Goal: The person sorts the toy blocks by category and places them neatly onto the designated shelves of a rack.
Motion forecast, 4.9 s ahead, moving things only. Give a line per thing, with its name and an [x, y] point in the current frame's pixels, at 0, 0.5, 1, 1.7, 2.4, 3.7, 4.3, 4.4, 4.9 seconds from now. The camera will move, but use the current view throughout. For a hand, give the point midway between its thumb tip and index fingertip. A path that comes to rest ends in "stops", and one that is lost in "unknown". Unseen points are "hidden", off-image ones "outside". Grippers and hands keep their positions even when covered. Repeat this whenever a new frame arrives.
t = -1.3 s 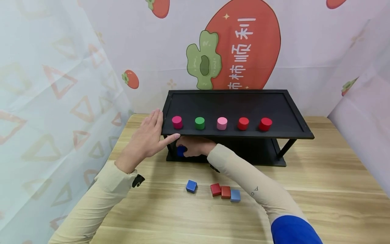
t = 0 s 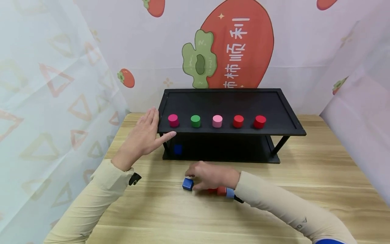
dark blue cube: [188, 184] [187, 183] [189, 182] [192, 161] [190, 151] stops
right hand: [189, 186] [185, 187] [186, 185] [189, 163] [189, 151] [196, 150] [207, 174] [208, 179] [210, 189]

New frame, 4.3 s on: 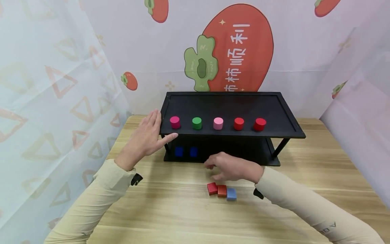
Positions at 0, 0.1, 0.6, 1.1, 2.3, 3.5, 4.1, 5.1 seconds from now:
red cube: [212, 188] [212, 188] [212, 188] [212, 188] [208, 157] [208, 152] stops
right hand: [207, 175] [209, 180] [210, 190] [210, 191] [207, 157] [207, 153] [217, 158] [221, 192]

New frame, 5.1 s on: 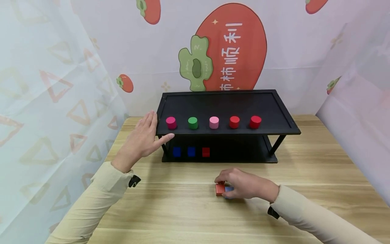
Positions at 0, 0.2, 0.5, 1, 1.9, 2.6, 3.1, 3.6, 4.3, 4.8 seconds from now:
orange cube: [220, 189] [220, 189] [219, 189] [220, 180] [226, 157] [224, 152] stops
right hand: [219, 191] [219, 191] [217, 192] [219, 182] [226, 157] [223, 152] [223, 152] [228, 153] [234, 179] [231, 192]

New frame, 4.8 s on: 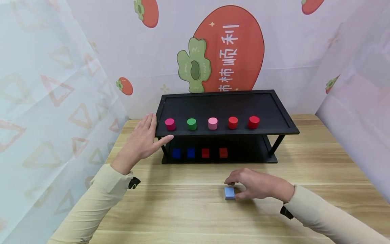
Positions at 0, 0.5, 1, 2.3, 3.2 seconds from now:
light blue cube: [229, 193] [229, 193] [230, 193] [239, 158] [241, 153]
right hand: [231, 193] [229, 196] [229, 194] [240, 158] [241, 154]

